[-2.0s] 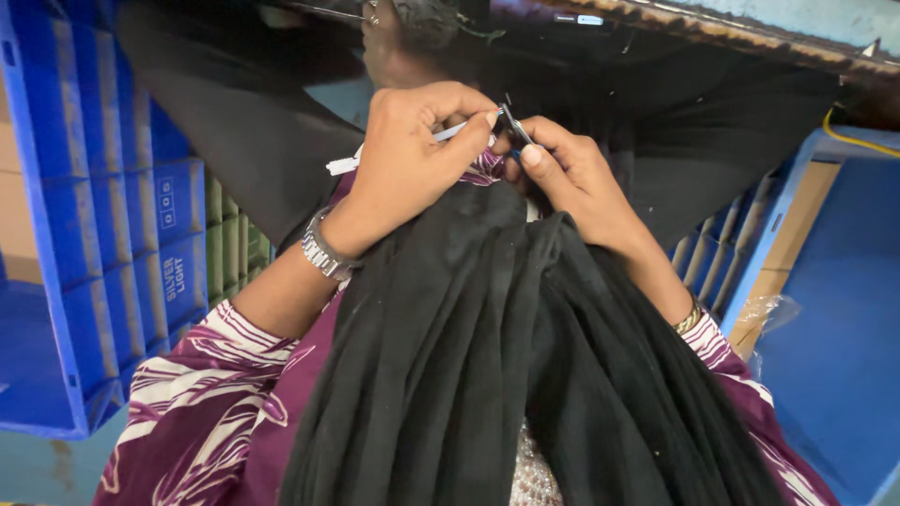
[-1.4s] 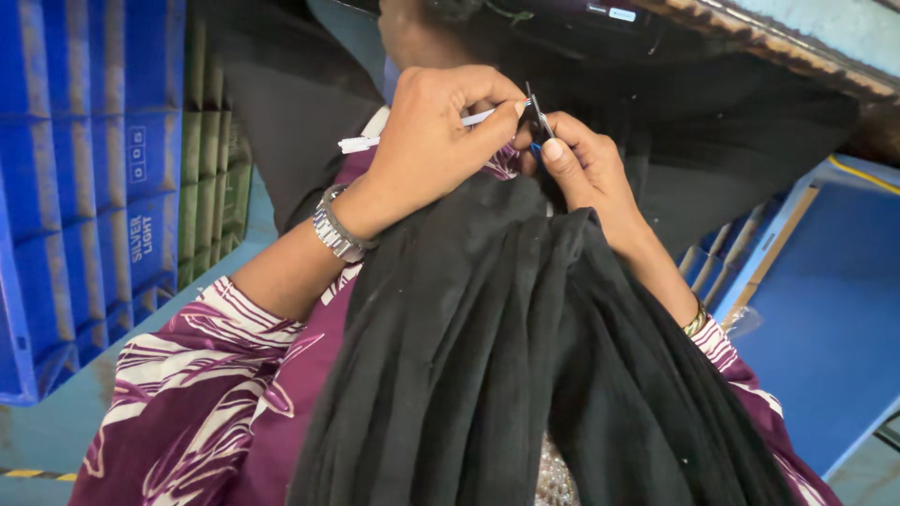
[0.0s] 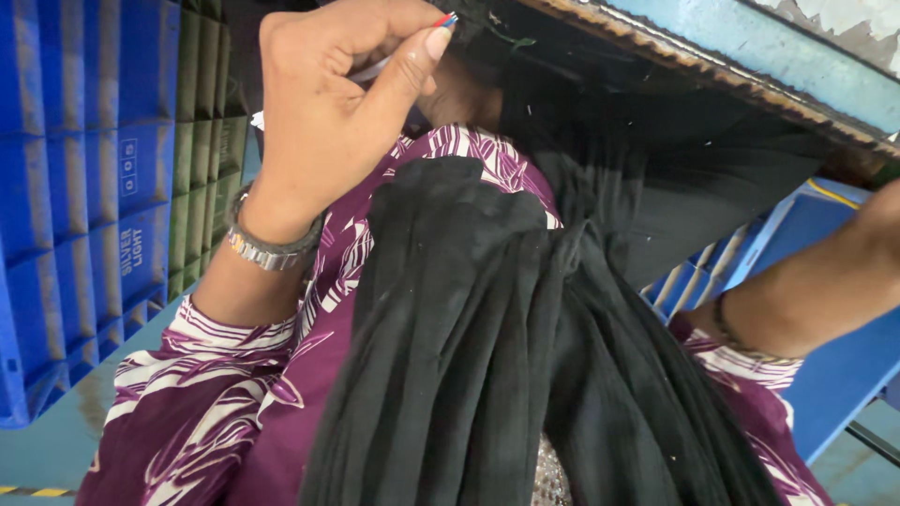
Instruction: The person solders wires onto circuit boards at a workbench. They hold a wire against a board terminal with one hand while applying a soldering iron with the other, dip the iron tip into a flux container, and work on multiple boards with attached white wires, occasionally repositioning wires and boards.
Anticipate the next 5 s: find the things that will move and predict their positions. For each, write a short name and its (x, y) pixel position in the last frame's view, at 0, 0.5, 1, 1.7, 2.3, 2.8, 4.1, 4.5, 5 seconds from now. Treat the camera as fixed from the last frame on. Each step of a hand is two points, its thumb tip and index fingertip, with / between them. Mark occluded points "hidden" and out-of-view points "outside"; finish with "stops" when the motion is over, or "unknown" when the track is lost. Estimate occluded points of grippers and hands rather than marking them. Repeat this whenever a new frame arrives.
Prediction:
white connector cable with red and blue wire ends: (359, 76) (346, 76) (378, 77) (432, 23) outside outside outside outside outside
left hand: (424, 37)/(435, 33) (426, 31)/(429, 27) (456, 39)/(467, 16) (531, 5)/outside outside outside outside outside outside

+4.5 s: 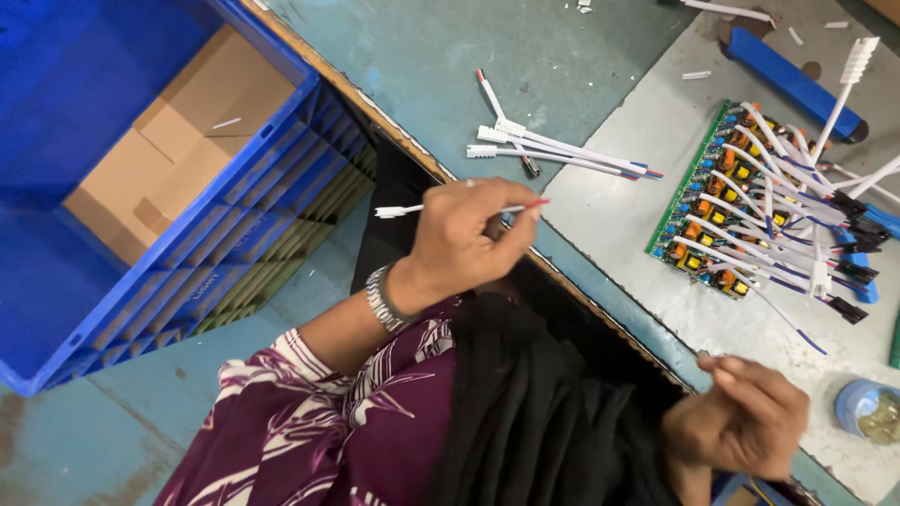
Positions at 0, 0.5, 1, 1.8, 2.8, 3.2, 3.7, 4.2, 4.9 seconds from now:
white connector cable with red and blue wire ends: (461, 209) (397, 193) (421, 201) (513, 234) (573, 370) (602, 391) (618, 382) (606, 360) hidden
left hand: (534, 208)/(533, 201) (460, 187)/(452, 184) (478, 203)/(473, 202) (567, 229)/(567, 229) (621, 387)/(616, 394) (652, 421)/(658, 417) (666, 401)/(670, 397) (666, 383)/(668, 378) (739, 323)/(738, 318)
right hand: (741, 367)/(730, 374) (658, 285)/(644, 288) (647, 286)/(635, 287) (656, 297)/(647, 296) (651, 401)/(691, 415) (678, 422)/(728, 447) (687, 413)/(744, 429) (679, 387)/(732, 384) (730, 283)/(783, 296)

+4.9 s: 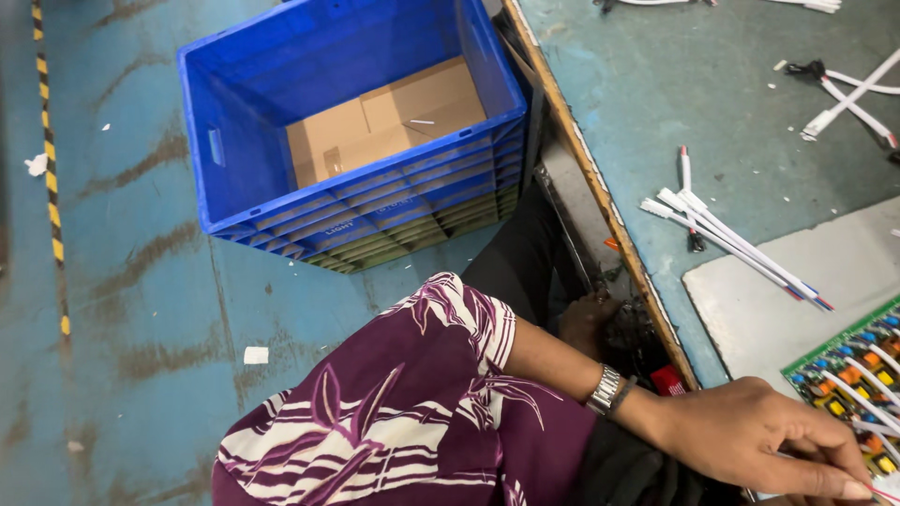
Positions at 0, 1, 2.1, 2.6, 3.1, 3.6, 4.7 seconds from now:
left hand: (836, 492)/(836, 492) outside outside outside outside outside outside
right hand: (840, 456)/outside outside outside outside outside outside outside

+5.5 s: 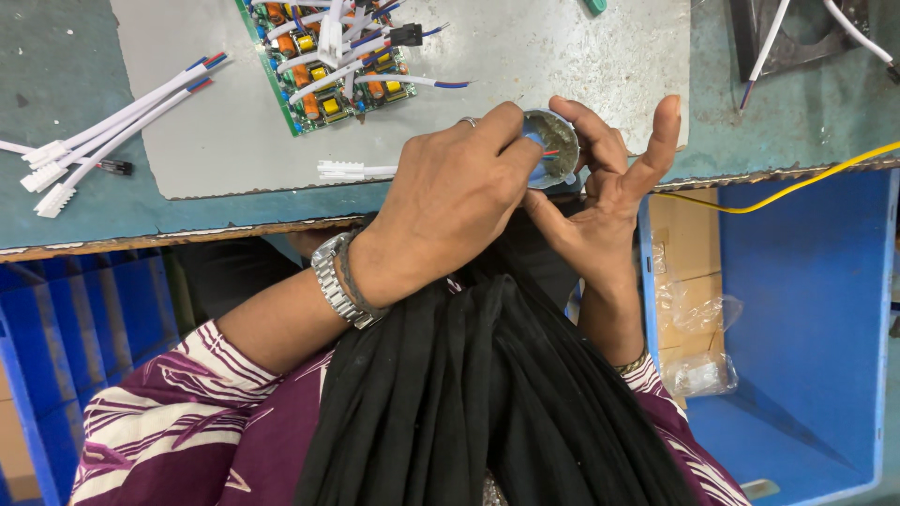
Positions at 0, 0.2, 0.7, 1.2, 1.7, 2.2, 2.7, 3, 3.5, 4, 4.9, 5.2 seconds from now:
white connector cable with red and blue wire ends: (439, 166) (440, 166) (443, 164) (425, 154) (297, 202) (214, 144) (86, 274) (75, 195) outside outside (341, 88) (343, 86)
small round blue flux container: (544, 148) (541, 147) (541, 147) (621, 89) (614, 75) stops
green circuit board panel with white wires: (328, 51) (328, 51) (328, 51) (328, 51) (328, 51) (294, 3) outside outside outside outside (446, 38) (442, 51)
left hand: (515, 176)/(521, 154) (512, 177)/(516, 158) (516, 177)/(525, 157) (510, 147)/(513, 135) (359, 174)/(356, 154) (259, 117)/(270, 117) (99, 246)/(142, 225) (175, 174)/(105, 111) outside outside (383, 37)/(387, 57) (373, 53)/(387, 58)
right hand: (525, 185)/(673, 113) (523, 186)/(674, 114) (519, 184)/(673, 111) (588, 128)/(749, 54) (517, 126)/(581, 45) (413, 66)/(413, 51) (391, 24)/(394, 4) (383, 47)/(375, 3) (346, 104)/(324, 102) (425, 39)/outside (534, 40)/(478, 21) (531, 63)/(476, 55)

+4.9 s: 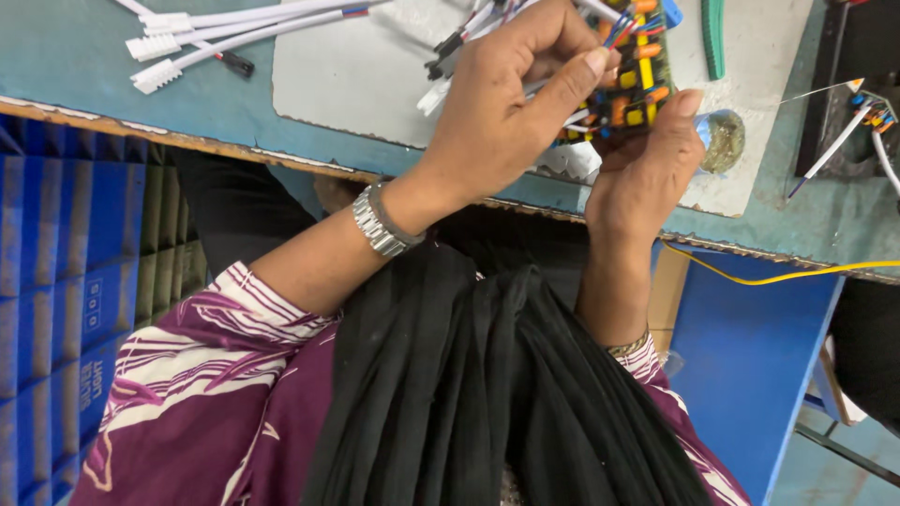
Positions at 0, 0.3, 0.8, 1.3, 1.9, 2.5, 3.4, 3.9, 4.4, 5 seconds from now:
white connector cable with red and blue wire ends: (532, 84) (515, 79) (633, 209) (553, 68) (525, 83) (566, 8) (554, 34) (559, 42) outside (788, 3)
green circuit board panel with white wires: (622, 70) (610, 79) (598, 70) (592, 72) (592, 24) (579, 64) (585, 63) (591, 63) (580, 72) (558, 25)
left hand: (604, 58)/(585, 73) (564, 62)/(565, 69) (650, 233)/(651, 227) (597, 55)/(605, 61) (593, 71)/(600, 69) outside (617, 29)/(595, 34) (619, 30)/(618, 20) outside (821, 15)/outside
right hand: (699, 100)/(636, 62) (687, 117)/(619, 89) (664, 148)/(640, 89) (642, 140)/(655, 68) (624, 135)/(635, 64) (631, 132)/(642, 67) (625, 139)/(636, 72) (636, 136)/(643, 71) (634, 133)/(648, 72) (646, 132)/(611, 140)

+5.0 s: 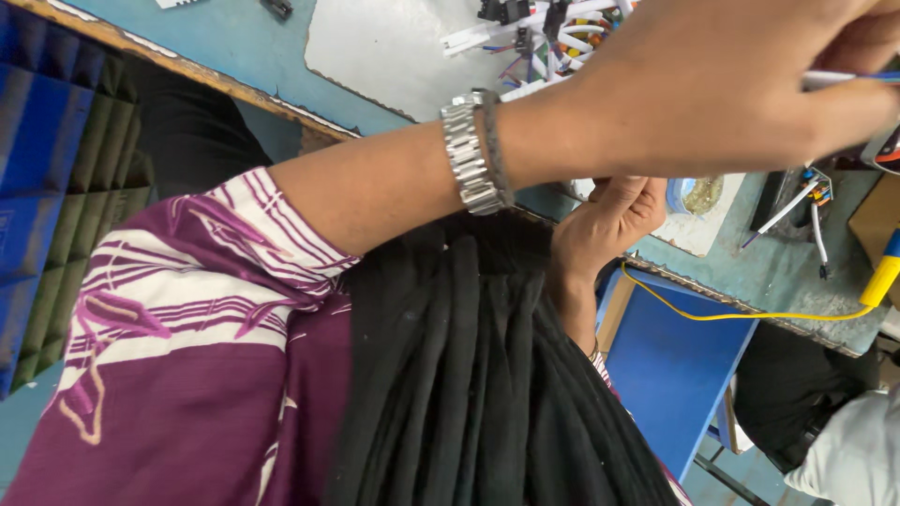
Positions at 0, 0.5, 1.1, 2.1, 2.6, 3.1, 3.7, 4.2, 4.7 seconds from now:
white connector cable with red and blue wire ends: (816, 79) (763, 46) (710, 13) (711, 3) (703, 8) (647, 46) (636, 74) (615, 82) (605, 77)
green circuit board panel with white wires: (591, 49) (595, 74) (600, 106) (611, 108) (612, 107) (609, 105) (609, 104) (597, 104) (593, 101)
left hand: (840, 96)/(809, 67) (808, 116)/(800, 99) (760, 26)/(758, 18) (759, 3)/(715, 32) (730, 12)/(722, 19) (706, 63)/(673, 47) (664, 98)/(651, 74) (644, 116)/(628, 88) (635, 102)/(625, 66)
right hand: (649, 165)/(613, 166) (637, 162)/(613, 161) (643, 165)/(665, 109) (669, 166)/(678, 102) (665, 169)/(679, 106) (662, 176)/(675, 108) (661, 173)/(667, 111) (653, 174)/(655, 112) (645, 164)/(658, 105)

